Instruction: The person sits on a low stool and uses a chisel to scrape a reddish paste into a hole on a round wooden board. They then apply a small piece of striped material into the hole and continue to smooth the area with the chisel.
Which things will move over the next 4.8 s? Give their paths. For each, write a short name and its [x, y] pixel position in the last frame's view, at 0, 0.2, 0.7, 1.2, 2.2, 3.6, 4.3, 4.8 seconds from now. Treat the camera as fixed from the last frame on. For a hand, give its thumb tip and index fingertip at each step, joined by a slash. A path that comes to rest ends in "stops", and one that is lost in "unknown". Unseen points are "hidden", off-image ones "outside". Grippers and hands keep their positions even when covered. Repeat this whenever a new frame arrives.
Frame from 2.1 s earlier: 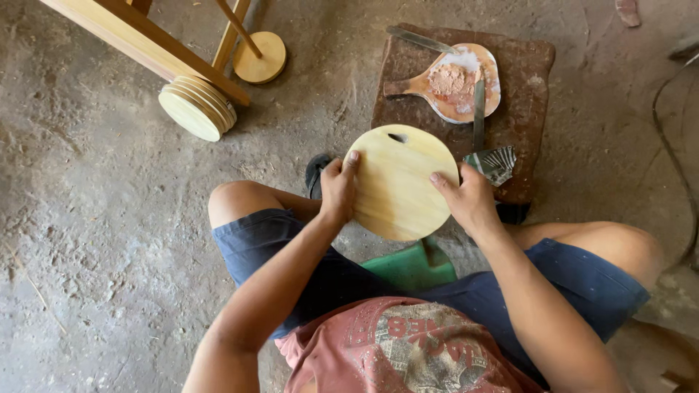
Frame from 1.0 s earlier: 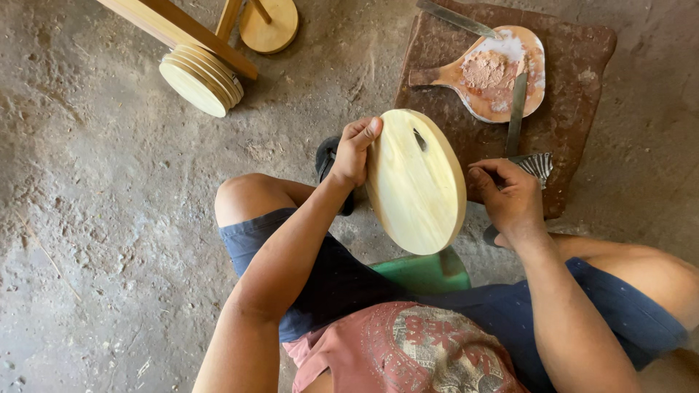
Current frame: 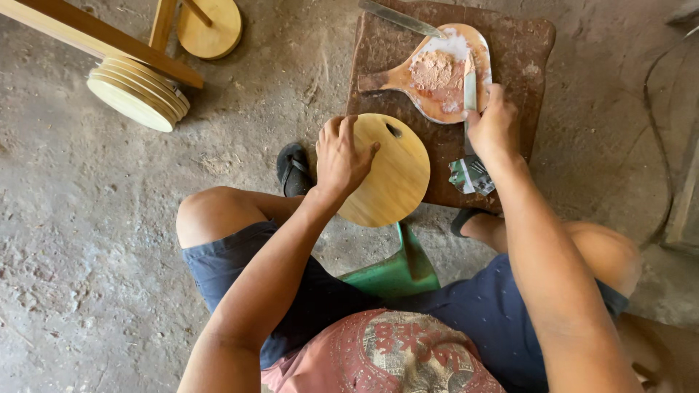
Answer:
round wooden board with a dark hole: [377, 170] [372, 166] [370, 160] [373, 159] [375, 161] [383, 183] [385, 195] [384, 195]
narrow metal chisel with paste-coated tip: [471, 107] [489, 96] [481, 90] [450, 93] [437, 122] [495, 134] [467, 219] [468, 231]
left hand: [375, 147]/[353, 116] [381, 151]/[356, 110] [387, 168]/[361, 113] [384, 174]/[351, 104] [380, 171]/[356, 103] [373, 183]/[362, 165] [363, 202]/[360, 194] [361, 203]/[362, 196]
right hand: [467, 110]/[486, 87] [492, 103]/[493, 94] [481, 96]/[483, 87] [444, 103]/[446, 106] [446, 132]/[449, 122] [498, 130]/[497, 127] [466, 211]/[453, 199] [461, 218]/[451, 216]

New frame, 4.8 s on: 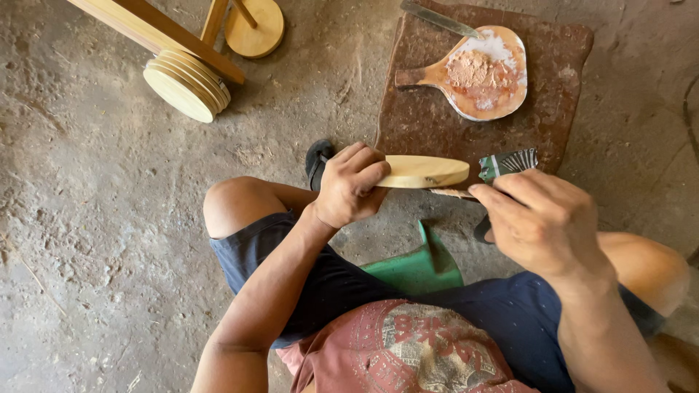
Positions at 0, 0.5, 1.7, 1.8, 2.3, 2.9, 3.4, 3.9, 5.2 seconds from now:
round wooden board with a dark hole: [408, 171] [409, 169] [408, 174] [408, 175] [411, 131] [414, 137] [413, 182] [419, 188] [419, 187]
narrow metal chisel with paste-coated tip: [489, 199] [492, 194] [488, 213] [487, 213] [554, 158] [534, 179] [522, 202] [529, 215] [533, 225]
left hand: [385, 179]/[388, 170] [389, 178]/[388, 167] [390, 187]/[390, 176] [387, 186]/[389, 176] [366, 142]/[381, 150] [369, 135]/[366, 142] [408, 197]/[393, 183] [404, 209]/[414, 186] [406, 207]/[419, 190]
right hand: [484, 193]/[473, 190] [492, 195]/[479, 178] [485, 216]/[481, 200] [480, 216]/[475, 199] [547, 158]/[548, 149] [529, 176]/[530, 168] [515, 199]/[514, 181] [496, 207]/[494, 195] [493, 214]/[495, 196]

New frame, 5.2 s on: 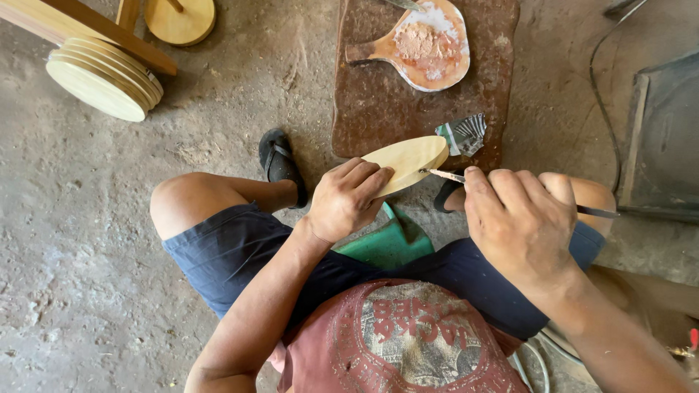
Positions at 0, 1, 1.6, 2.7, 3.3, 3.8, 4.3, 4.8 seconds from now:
round wooden board with a dark hole: [390, 170] [387, 171] [378, 177] [379, 156] [372, 157] [372, 161] stops
narrow metal chisel with paste-coated tip: [508, 193] [500, 188] [514, 202] [480, 199] [474, 199] [469, 199] [487, 203] [486, 206]
left hand: [378, 192]/[391, 173] [373, 194]/[385, 172] [365, 193]/[378, 177] [362, 170]/[376, 154] [366, 175]/[381, 159] [362, 179]/[380, 165] [366, 180]/[383, 169] [368, 181]/[385, 170]
right hand: [468, 188]/[469, 170] [467, 190]/[464, 182] [470, 203]/[472, 194] [460, 198]/[458, 175] [453, 193]/[450, 181] [469, 202]/[458, 191] [463, 207]/[454, 190] [462, 210]/[453, 192]

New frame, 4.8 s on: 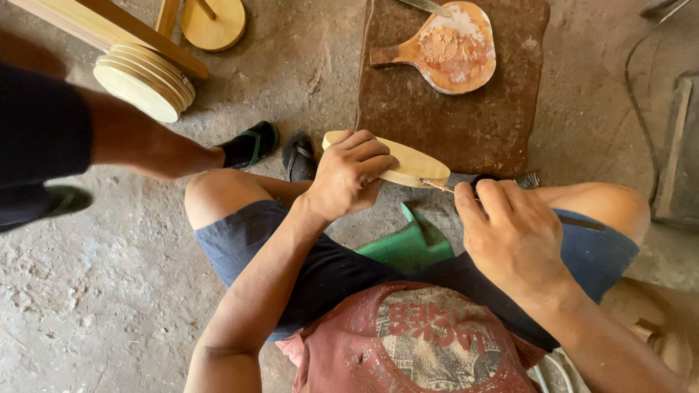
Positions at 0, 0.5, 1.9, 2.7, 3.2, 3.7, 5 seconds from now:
round wooden board with a dark hole: [387, 159] [386, 163] [378, 196] [376, 229] [377, 210] [386, 181] [348, 95]
narrow metal chisel with paste-coated tip: [497, 201] [495, 204] [510, 150] [504, 179] [506, 170] [513, 152] [435, 170]
left hand: [379, 176]/[394, 165] [386, 180]/[398, 171] [351, 175]/[343, 173] [370, 233]/[395, 218] [380, 221]/[392, 208] [356, 182]/[353, 174] [278, 103]/[278, 103]
right hand: [472, 204]/[462, 187] [476, 217]/[467, 191] [488, 142]/[491, 140] [491, 181]/[489, 167] [494, 172]/[492, 155] [506, 151]/[504, 140] [432, 169]/[433, 163]

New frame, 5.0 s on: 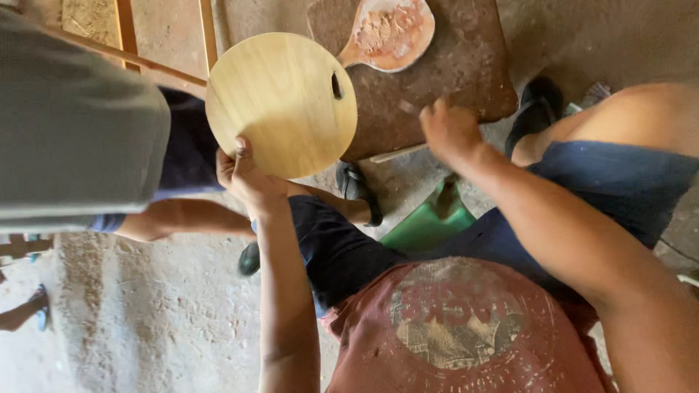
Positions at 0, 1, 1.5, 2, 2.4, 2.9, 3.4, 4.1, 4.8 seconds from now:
round wooden board with a dark hole: [282, 106] [351, 182] [354, 156] [341, 135] [339, 134] [329, 128] [317, 119] [321, 119] [324, 131]
narrow metal chisel with paste-coated tip: [435, 120] [413, 131] [406, 128] [427, 81] [397, 109] [389, 92] [387, 106] [393, 114] [441, 70]
left hand: [241, 137]/[244, 136] [313, 146]/[341, 140] [295, 146]/[323, 138] [307, 145]/[312, 154] [321, 146]/[298, 152] [317, 139]/[287, 144] [307, 131]/[265, 117] [309, 129]/[269, 114] [257, 136]/[269, 121]
right hand: [430, 121]/[432, 114] [411, 133]/[410, 119] [416, 129]/[408, 127] [423, 77]/[418, 63] [383, 113]/[379, 104] [374, 106]/[377, 104] [378, 119]/[367, 108] [386, 121]/[372, 115] [434, 66]/[432, 55]

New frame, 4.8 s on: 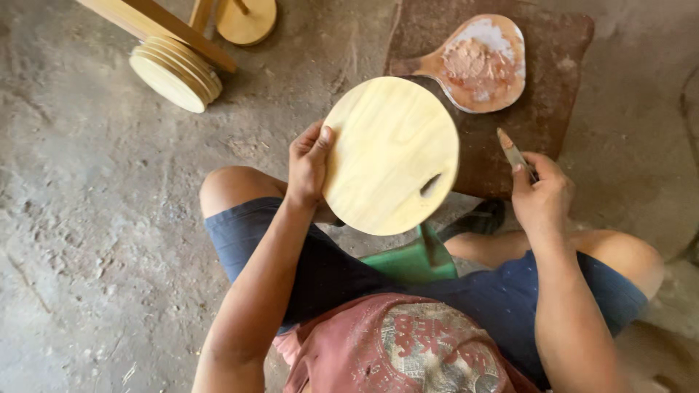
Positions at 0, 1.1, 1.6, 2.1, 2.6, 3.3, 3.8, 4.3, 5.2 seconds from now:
narrow metal chisel with paste-coated tip: [525, 169] [458, 186] [493, 160] [529, 133] [566, 106] [543, 93] [499, 116] [505, 115] [538, 156]
left hand: [329, 126]/[342, 116] [355, 132]/[344, 109] [429, 177]/[415, 155] [578, 370]/[579, 344] [427, 92]/[424, 59] [420, 81]/[418, 73] [419, 80]/[418, 75] [417, 81]/[420, 75] [354, 179]/[352, 156]
right hand: [522, 162]/[525, 153] [443, 182]/[446, 178] [660, 38]/[652, 28] [645, 19]/[640, 13] [561, 105]/[564, 98] [547, 96]/[545, 80] [503, 123]/[502, 107] [506, 118]/[503, 102] [538, 158]/[541, 148]

